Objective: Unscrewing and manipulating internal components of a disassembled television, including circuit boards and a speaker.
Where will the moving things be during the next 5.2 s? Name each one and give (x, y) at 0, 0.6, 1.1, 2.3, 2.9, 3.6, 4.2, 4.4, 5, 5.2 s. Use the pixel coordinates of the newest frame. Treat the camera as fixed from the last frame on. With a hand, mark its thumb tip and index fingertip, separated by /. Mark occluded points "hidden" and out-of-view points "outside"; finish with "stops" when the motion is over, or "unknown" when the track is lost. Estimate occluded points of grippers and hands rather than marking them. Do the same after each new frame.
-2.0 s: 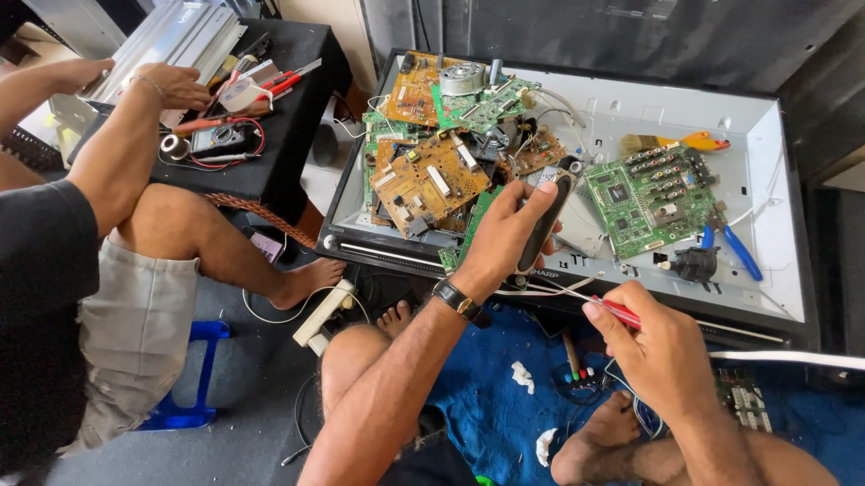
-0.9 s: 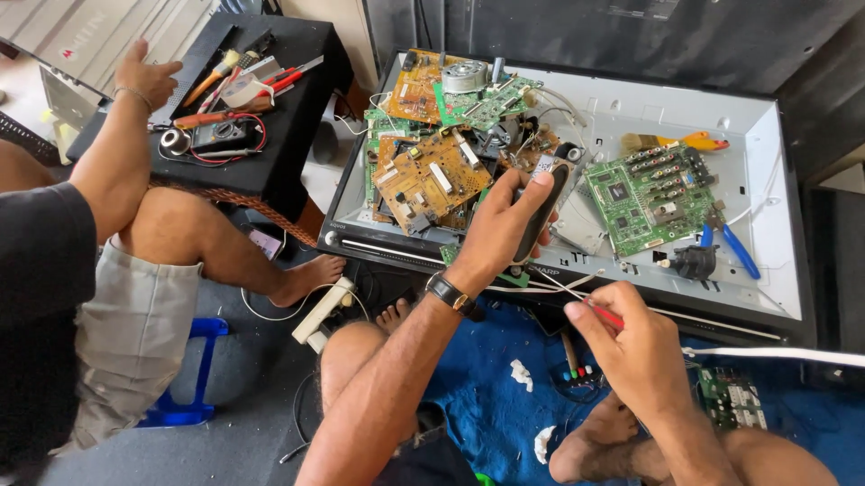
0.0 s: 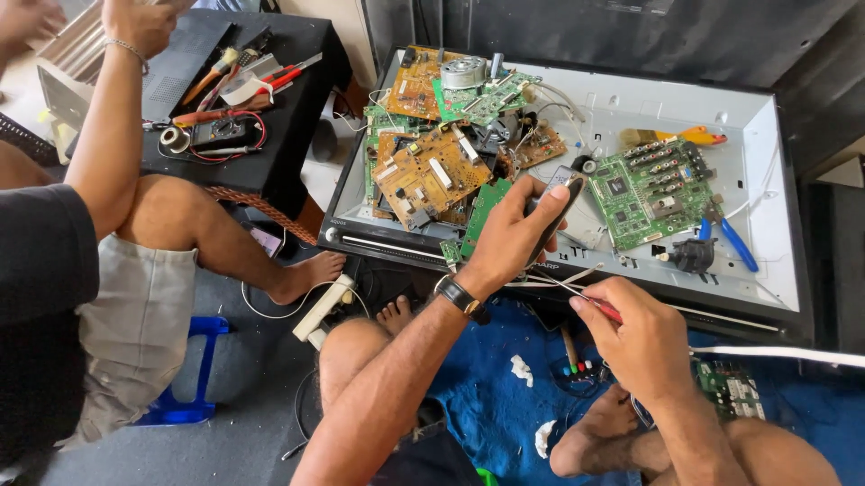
oblong black TV speaker: (554, 213) (565, 209) (579, 221) (543, 207) (547, 214) (561, 222) (564, 222) (574, 231) (584, 232) (582, 229)
red-handled screwdriver: (595, 304) (573, 309) (568, 323) (631, 309) (622, 312) (586, 322) (569, 321) (562, 319) (556, 315) (552, 317)
left hand: (557, 194)/(552, 208) (570, 213)/(560, 214) (591, 223)/(579, 225) (536, 177)/(549, 192) (544, 182)/(555, 200) (575, 212)/(565, 231) (574, 221)/(564, 228) (586, 234)/(574, 242) (591, 239)/(583, 235) (585, 231)/(583, 228)
right hand: (578, 305)/(588, 298) (569, 304)/(559, 318) (562, 310)/(545, 321) (620, 307)/(619, 296) (611, 310)/(608, 301) (576, 317)/(577, 316) (558, 314)/(558, 306) (568, 315)/(554, 317) (559, 317)/(547, 315) (560, 314)/(537, 313)

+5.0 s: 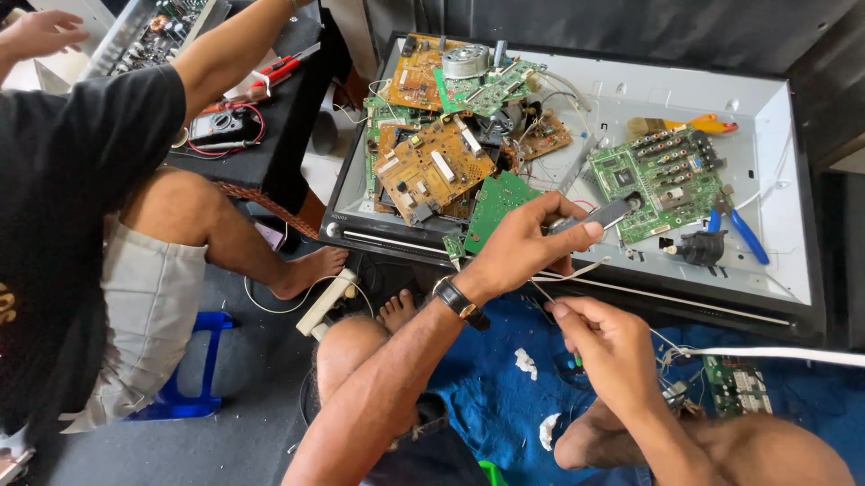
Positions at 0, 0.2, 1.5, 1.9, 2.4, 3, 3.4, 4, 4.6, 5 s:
oblong black TV speaker: (587, 227) (584, 224) (557, 212) (555, 214) (557, 213) (556, 214) (550, 206) (550, 216) (565, 228) (587, 236)
red-handled screwdriver: (558, 311) (553, 312) (635, 302) (633, 302) (611, 304) (601, 307) (569, 307) (570, 310) (557, 310) (558, 313)
left hand: (593, 234)/(586, 230) (587, 225)/(586, 222) (550, 178)/(565, 200) (549, 176)/(571, 196) (562, 190)/(563, 199) (559, 190)/(556, 206) (557, 193)/(553, 201) (551, 187)/(550, 207) (572, 207)/(570, 214) (595, 243)/(586, 242)
right hand: (561, 313)/(548, 311) (562, 309)/(538, 309) (629, 310)/(621, 291) (628, 312)/(620, 290) (599, 314)/(594, 290) (584, 296)/(576, 299) (564, 303)/(561, 292) (554, 314)/(563, 286) (551, 308)/(546, 305) (555, 315)/(551, 315)

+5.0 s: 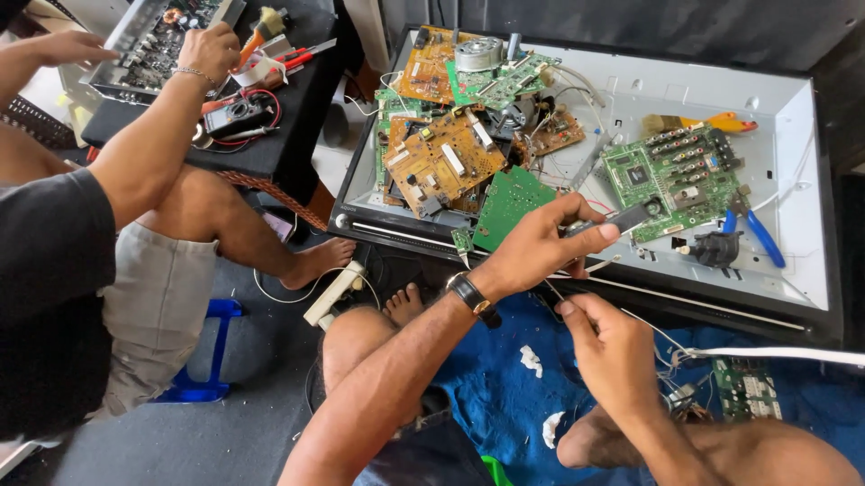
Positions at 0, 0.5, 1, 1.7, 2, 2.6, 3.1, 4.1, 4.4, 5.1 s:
oblong black TV speaker: (601, 229) (610, 222) (574, 210) (552, 181) (543, 183) (558, 194) (579, 207) (584, 213) (587, 215) (540, 169)
red-handled screwdriver: (569, 308) (570, 300) (573, 309) (633, 273) (620, 290) (606, 296) (574, 299) (572, 293) (570, 293) (586, 283)
left hand: (610, 238)/(600, 236) (614, 235)/(611, 224) (579, 195)/(581, 200) (536, 157)/(560, 169) (528, 157)/(557, 175) (549, 171)/(570, 181) (577, 196)/(588, 202) (587, 201)/(590, 206) (591, 202)/(595, 206) (529, 134)/(559, 157)
right hand: (566, 311)/(562, 310) (573, 305)/(569, 294) (572, 287)/(553, 290) (616, 296)/(623, 262) (616, 303)/(608, 277) (598, 307)/(592, 280) (577, 298)/(558, 308) (562, 295)/(559, 285) (564, 290)/(552, 287) (584, 292)/(572, 283)

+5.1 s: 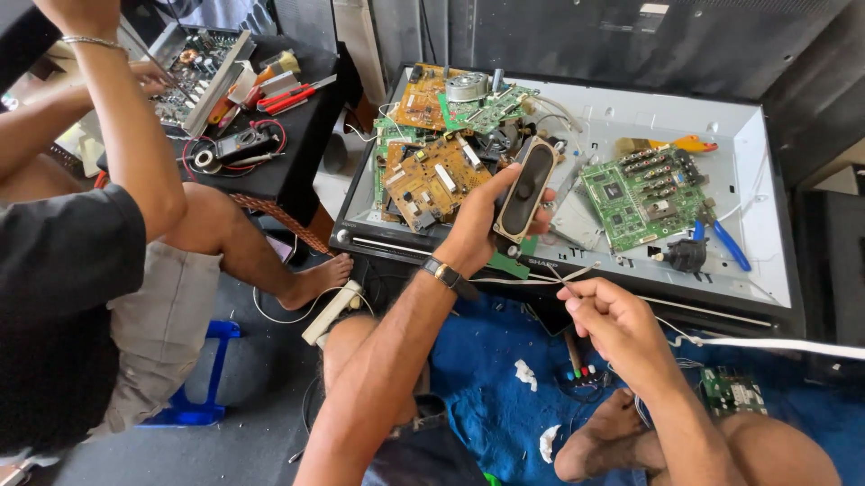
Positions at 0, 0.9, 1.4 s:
oblong black TV speaker: (527, 190) (551, 206) (542, 220)
red-handled screwdriver: (573, 294) (600, 285) (618, 268)
left hand: (516, 160)/(544, 180) (549, 214)/(566, 198) (537, 214)/(559, 214)
right hand: (571, 303)/(560, 295) (594, 292)/(585, 280) (608, 300)/(621, 249)

